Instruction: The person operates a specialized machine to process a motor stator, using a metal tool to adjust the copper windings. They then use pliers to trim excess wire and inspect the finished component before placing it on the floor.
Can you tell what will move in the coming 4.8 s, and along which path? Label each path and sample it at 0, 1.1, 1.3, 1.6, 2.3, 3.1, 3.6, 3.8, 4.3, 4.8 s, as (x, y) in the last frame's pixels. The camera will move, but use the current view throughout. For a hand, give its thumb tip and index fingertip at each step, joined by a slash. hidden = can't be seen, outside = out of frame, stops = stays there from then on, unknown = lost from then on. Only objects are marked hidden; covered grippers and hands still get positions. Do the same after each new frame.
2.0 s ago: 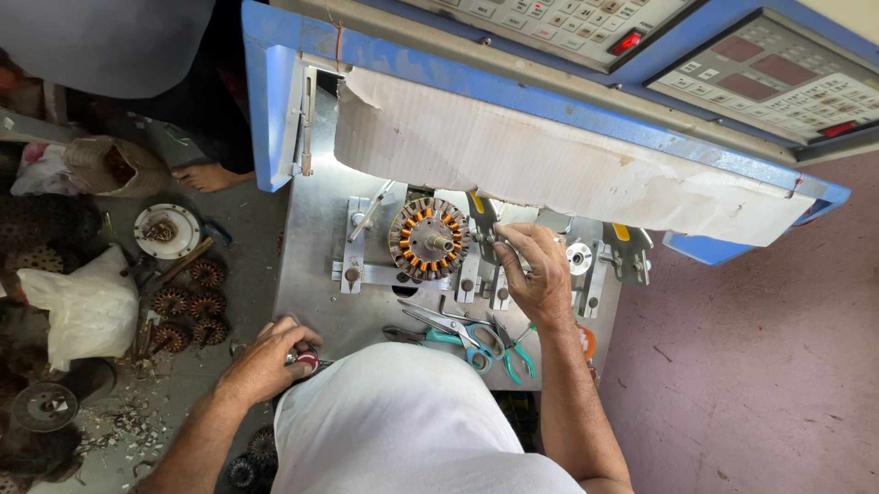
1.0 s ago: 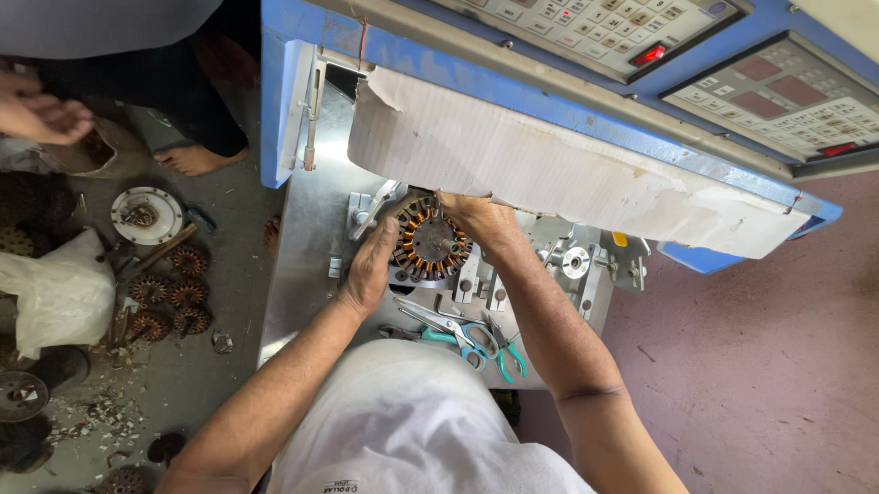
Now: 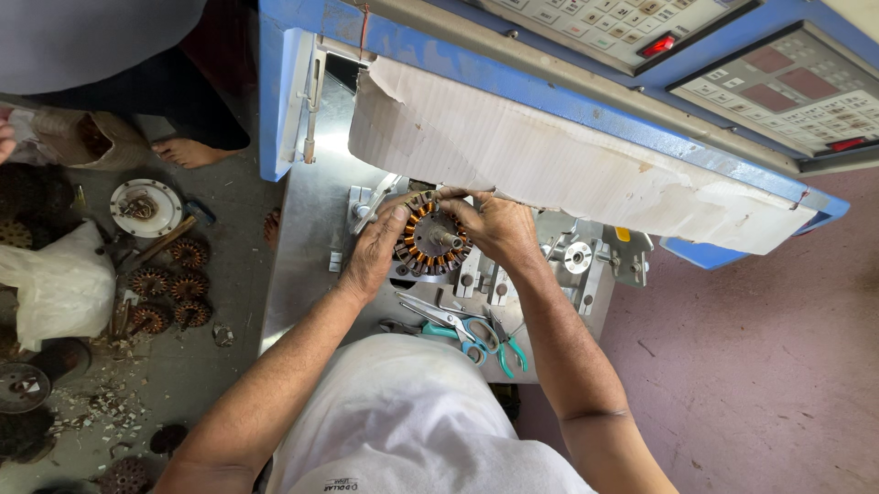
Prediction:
left hand: (399, 210)/(419, 198) (399, 213)/(419, 197) (400, 213)/(416, 198) (386, 228)/(404, 203) (317, 359)/(292, 348) (316, 374)/(299, 342) (316, 365)/(303, 352) (311, 367)/(302, 350) stops
right hand: (444, 206)/(443, 199) (441, 211)/(442, 203) (442, 210)/(441, 201) (444, 209)/(437, 189) (500, 254)/(500, 239) (512, 273)/(513, 262) (495, 309)/(497, 300) (474, 330)/(479, 321) (448, 350)/(460, 317) (452, 356)/(452, 326)

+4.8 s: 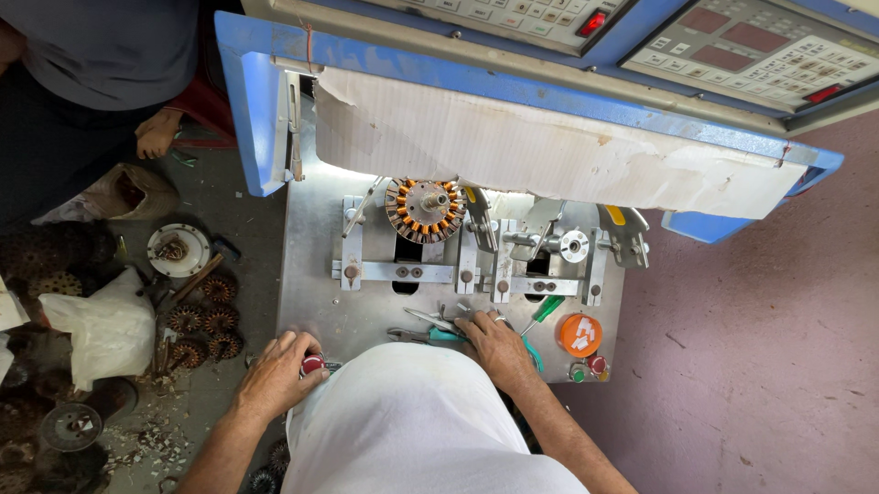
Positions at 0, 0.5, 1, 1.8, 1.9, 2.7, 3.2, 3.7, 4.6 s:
blue-handled scissors: (448, 322) (451, 338) (279, 355) (62, 313) (13, 298) hidden hidden hidden hidden
green-handled screwdriver: (543, 313) (543, 313) (543, 313) (561, 317) (543, 317) (343, 317) (174, 254) hidden hidden
left hand: (325, 376)/(316, 356) (386, 358)/(377, 345) (258, 328)/(289, 340) (12, 328)/(111, 283) (4, 351)/(98, 275) (344, 333)/(352, 319) (212, 272)/(228, 262) (256, 286)/(253, 276) (331, 257)/(323, 245)
right hand: (463, 351)/(461, 322) (473, 357)/(452, 332) (487, 342)/(483, 331) (537, 343)/(537, 336) (546, 338)/(547, 334) (383, 326)/(379, 308) (420, 319)/(418, 310) (434, 320)/(431, 309) (515, 325)/(518, 327)

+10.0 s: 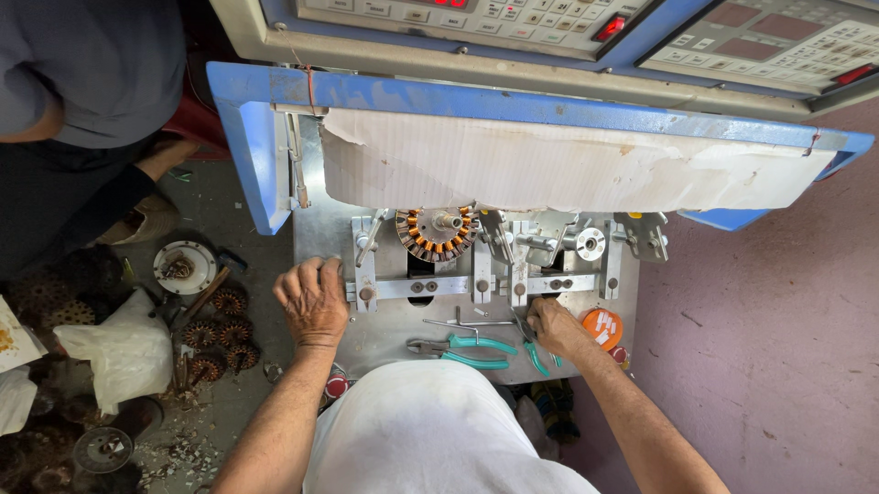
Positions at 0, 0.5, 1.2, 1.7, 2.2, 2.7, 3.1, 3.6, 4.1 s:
left hand: (337, 273)/(335, 261) (339, 273)/(336, 261) (337, 274)/(335, 261) (338, 273)/(335, 261) (336, 273)/(334, 261) (345, 291)/(341, 281) (345, 346)/(340, 334) (345, 344)/(340, 333) (336, 324)/(330, 313)
right hand: (531, 319)/(535, 321) (531, 318)/(536, 320) (530, 316)/(535, 319) (517, 309)/(520, 305) (505, 250)/(506, 245) (508, 259)/(509, 242) (509, 265)/(510, 251) (513, 258)/(514, 243) (516, 250)/(514, 238)

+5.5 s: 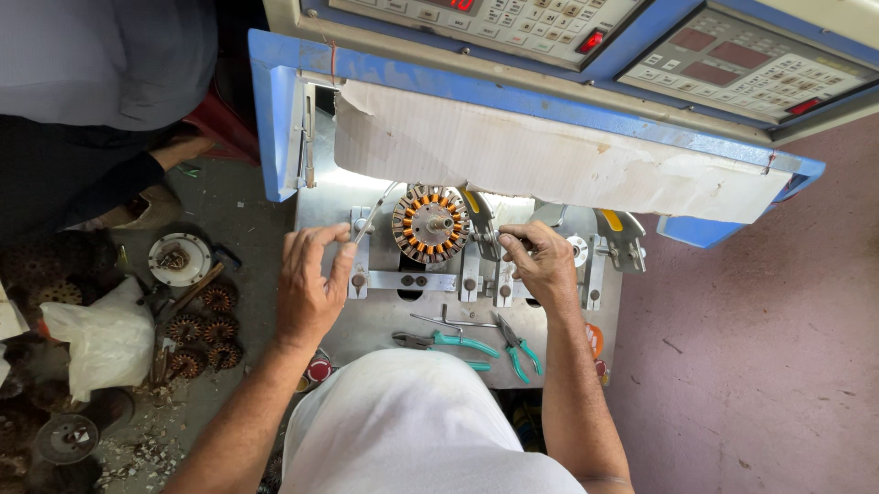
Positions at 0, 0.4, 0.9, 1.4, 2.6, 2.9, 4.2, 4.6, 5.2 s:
left hand: (353, 244)/(342, 227) (375, 183)/(359, 171) (382, 183)/(385, 184) (407, 168)/(402, 143) (423, 167)/(413, 144) (428, 168)/(414, 144) (422, 184)/(422, 177) (413, 227)/(408, 203) (416, 238)/(425, 234)
right hand: (502, 238)/(501, 231) (501, 235)/(500, 229) (501, 234)/(500, 227) (501, 233)/(499, 226) (502, 233)/(499, 226) (501, 232)/(499, 226) (496, 229)/(496, 222) (494, 227)/(497, 215) (495, 185)/(500, 171)

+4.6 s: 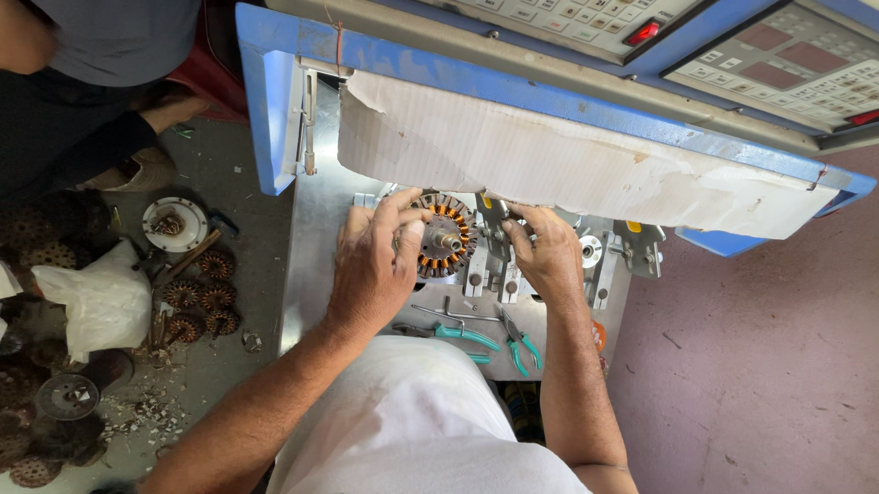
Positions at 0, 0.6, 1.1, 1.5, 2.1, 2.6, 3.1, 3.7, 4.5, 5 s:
left hand: (420, 225)/(417, 198) (423, 237)/(433, 230) (448, 278)/(440, 277) (456, 294)/(443, 287) (467, 345)/(461, 334) (426, 299)/(437, 306) (426, 261)/(426, 274) (453, 325)/(451, 327) (503, 417)/(500, 401) (436, 372)/(430, 361)
right hand: (506, 222)/(510, 208) (508, 172)/(515, 157) (487, 193)/(492, 179) (452, 224)/(450, 210) (487, 273)/(488, 268) (512, 313)/(506, 307) (482, 293)/(464, 288) (479, 229)/(469, 214) (467, 285)/(453, 286) (436, 251)/(460, 269)

